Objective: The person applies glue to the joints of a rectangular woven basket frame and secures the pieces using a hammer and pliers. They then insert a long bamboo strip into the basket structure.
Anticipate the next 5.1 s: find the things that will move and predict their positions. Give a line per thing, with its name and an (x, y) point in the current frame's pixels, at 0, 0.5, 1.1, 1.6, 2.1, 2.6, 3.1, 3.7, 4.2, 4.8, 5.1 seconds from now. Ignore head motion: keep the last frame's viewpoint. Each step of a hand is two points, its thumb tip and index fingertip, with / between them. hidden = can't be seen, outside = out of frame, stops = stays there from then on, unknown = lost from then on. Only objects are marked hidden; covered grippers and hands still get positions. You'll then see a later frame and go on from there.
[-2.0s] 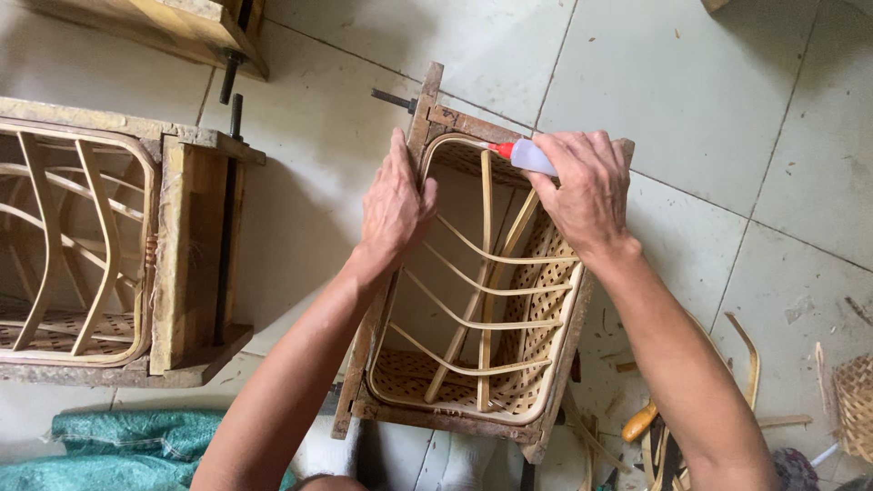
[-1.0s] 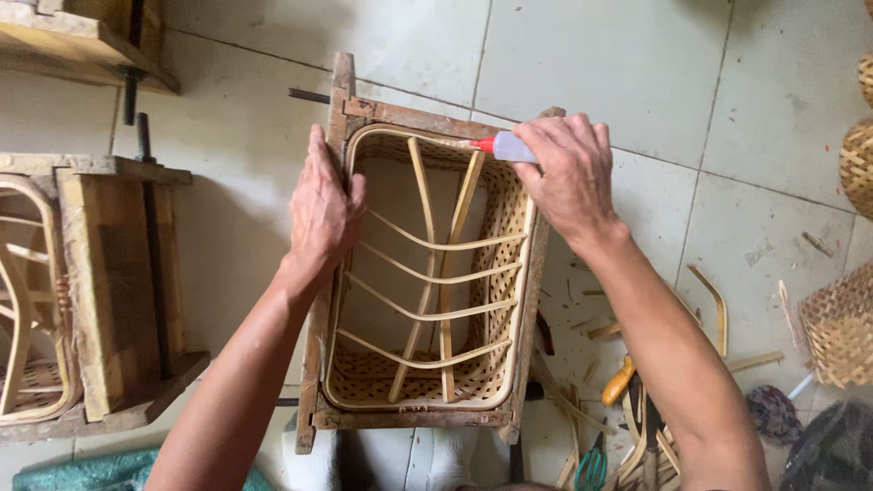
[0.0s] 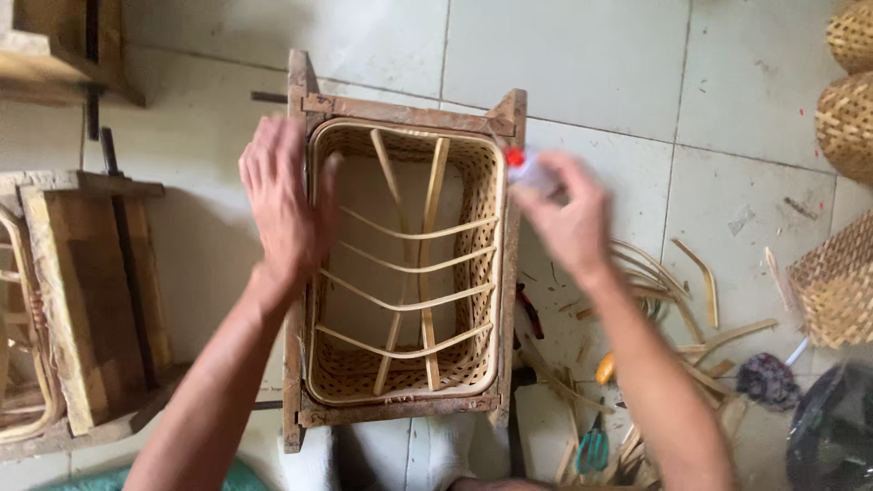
small glue bottle with red nozzle: (529, 169) (310, 193) (251, 167) (272, 175) (283, 173) (266, 170) (244, 164) (364, 217) (475, 272) (455, 139) (452, 134)
dark hammer: (516, 430) (516, 430) (582, 392) (464, 158) (414, 145) (530, 174) (548, 188) (552, 359) (536, 379) stops
left hand: (340, 160)/(295, 112) (336, 193)/(330, 168) (276, 155)/(251, 140) (293, 158)/(271, 144) (303, 158)/(279, 145) (289, 153)/(266, 139) (266, 147)/(242, 134) (388, 228)/(377, 193) (496, 280)/(499, 244) (347, 177)/(301, 144) (351, 188)/(310, 156)
right hand: (513, 194)/(529, 168) (542, 300)/(552, 294) (572, 395)/(565, 393) (465, 172)/(462, 176) (418, 158)/(419, 162) (531, 173)/(528, 174) (531, 184)/(523, 181) (547, 353)/(557, 340) (477, 305)/(473, 275) (454, 163)/(456, 124) (451, 156)/(453, 118)

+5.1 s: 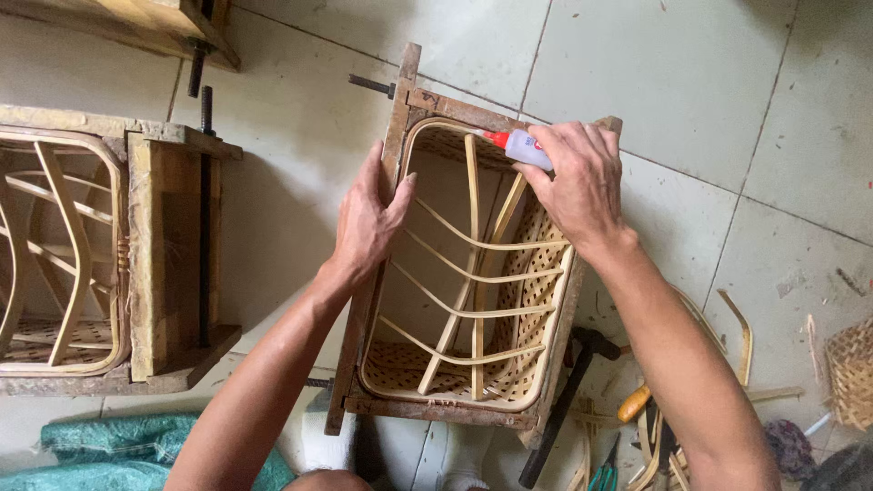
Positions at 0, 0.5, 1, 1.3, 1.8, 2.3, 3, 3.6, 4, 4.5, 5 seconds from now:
small glue bottle with red nozzle: (525, 147) (537, 147) (556, 160) (584, 164) (591, 169) (589, 257) (560, 259) (546, 306) (535, 359) (525, 400) (517, 387)
left hand: (412, 182)/(376, 143) (411, 180)/(374, 138) (397, 181)/(362, 138) (394, 177)/(361, 134) (386, 177)/(364, 134) (375, 167)/(363, 134) (318, 317)/(312, 288) (321, 311)/(318, 285) (319, 309)/(316, 282) (314, 301)/(312, 276) (317, 296)/(315, 271)
right hand: (518, 168)/(531, 132) (534, 159)/(544, 134) (553, 172)/(564, 149) (575, 170)/(587, 150) (590, 178)/(600, 157) (581, 263)/(579, 262) (567, 255)/(552, 265) (550, 304)/(539, 309) (536, 360)/(528, 363) (528, 398)/(520, 399) (518, 387)/(513, 395)

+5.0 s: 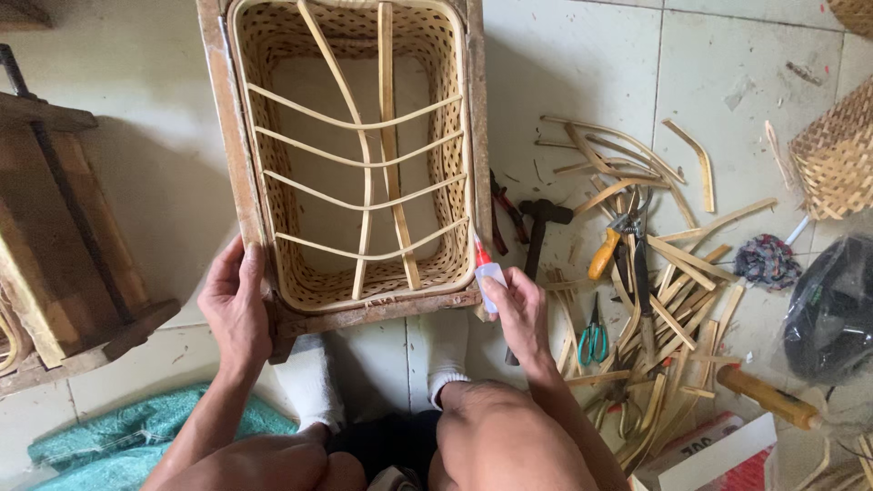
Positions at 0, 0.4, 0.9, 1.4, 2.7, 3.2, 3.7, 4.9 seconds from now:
small glue bottle with red nozzle: (490, 282) (490, 319) (496, 308) (494, 298) (442, 296) (422, 297) (404, 218) (324, 181)
left hand: (254, 252)/(248, 230) (243, 252)/(243, 235) (308, 316)/(256, 266) (311, 316)/(266, 267) (343, 316)/(289, 261) (350, 314)/(294, 258) (326, 297)/(302, 255) (333, 290)/(314, 259)
right hand: (489, 282)/(488, 292) (489, 320)/(487, 327) (492, 323)/(499, 288) (498, 314)/(496, 278) (453, 310)/(440, 277) (430, 309)/(422, 280) (418, 221)/(401, 197) (319, 163)/(313, 160)

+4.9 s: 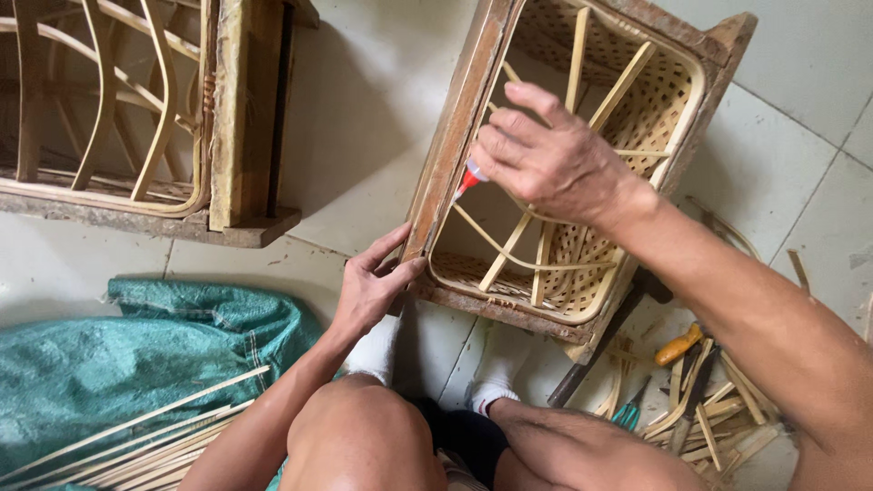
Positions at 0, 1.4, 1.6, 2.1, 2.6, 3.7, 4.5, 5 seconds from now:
small glue bottle with red nozzle: (479, 166) (495, 121) (509, 90) (510, 74) (521, 38) outside (603, 45) (634, 60)
left hand: (419, 263)/(410, 225) (419, 273)/(411, 233) (416, 273)/(408, 234) (411, 279)/(404, 240) (406, 284)/(401, 243) (398, 284)/(392, 243) (393, 283)/(389, 244) (385, 282)/(383, 245)
right hand: (484, 148)/(480, 143) (510, 101)/(497, 95) (516, 61)/(507, 62) (527, 47)/(515, 45) (538, 14)/(536, 7) outside (610, 59)/(619, 38) (640, 72)/(650, 50)

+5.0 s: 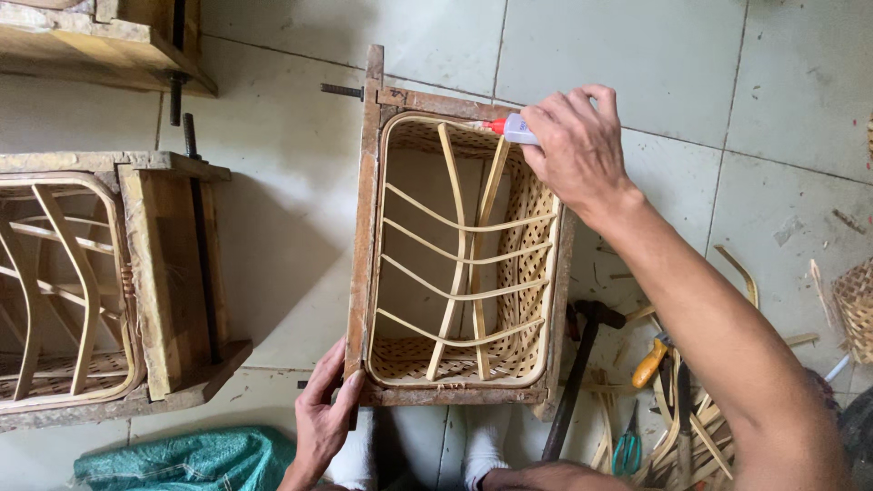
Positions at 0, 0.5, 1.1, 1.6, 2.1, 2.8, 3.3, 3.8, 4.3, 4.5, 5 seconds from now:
small glue bottle with red nozzle: (518, 128) (552, 131) (565, 138) (571, 234) (550, 242) (554, 221) (543, 301) (533, 347) (524, 372) (519, 390) (544, 392)
left hand: (358, 377)/(347, 341) (345, 377)/(337, 344) (332, 377)/(324, 343) (324, 375)/(316, 344) (317, 371)/(310, 339) (321, 368)/(316, 338) (316, 362)/(313, 332) (307, 360)/(308, 335) (301, 356)/(303, 331) (306, 356)/(304, 329) (350, 381)/(322, 342)
right hand: (528, 136)/(528, 118) (556, 139)/(558, 123) (573, 135)/(579, 131) (566, 239)/(566, 232) (556, 239)/(546, 245) (560, 218)/(548, 228) (548, 297)/(539, 306) (538, 350)/(530, 354) (528, 372)/(522, 376) (523, 391)/(514, 390) (542, 410)/(553, 374)

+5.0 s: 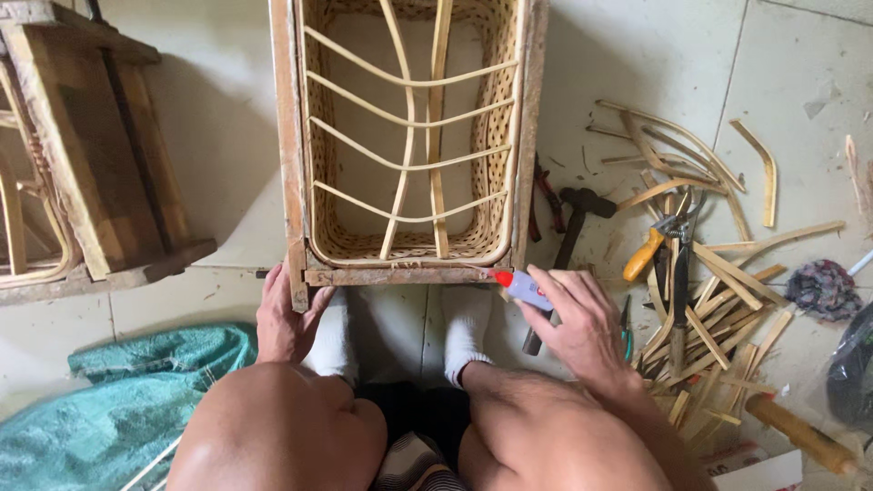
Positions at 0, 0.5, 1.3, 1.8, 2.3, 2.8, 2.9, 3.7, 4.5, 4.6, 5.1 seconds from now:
small glue bottle with red nozzle: (527, 288) (526, 283) (472, 274) (455, 268) (628, 81) (623, 63) stops
wooden clamp frame with woven basket: (408, 115) (408, 115) (408, 115) (408, 115) (408, 115) (408, 115) (412, 115) outside (395, 66) stops
left hand: (334, 289)/(302, 250) (335, 293)/(302, 252) (356, 290)/(318, 247) (360, 298)/(318, 250) (198, 76)/(256, 87) outside outside outside (242, 310)/(240, 284) (238, 293)/(233, 264) (440, 249)/(436, 208)
right hand: (525, 306)/(535, 267) (529, 299)/(531, 265) (485, 288)/(479, 252) (469, 283)/(462, 249) (602, 69)/(626, 58) (567, 57)/(566, 68) (554, 32)/(532, 63) (638, 98)/(625, 72) (636, 295)/(645, 283) (655, 290)/(684, 282) (668, 311)/(698, 297)

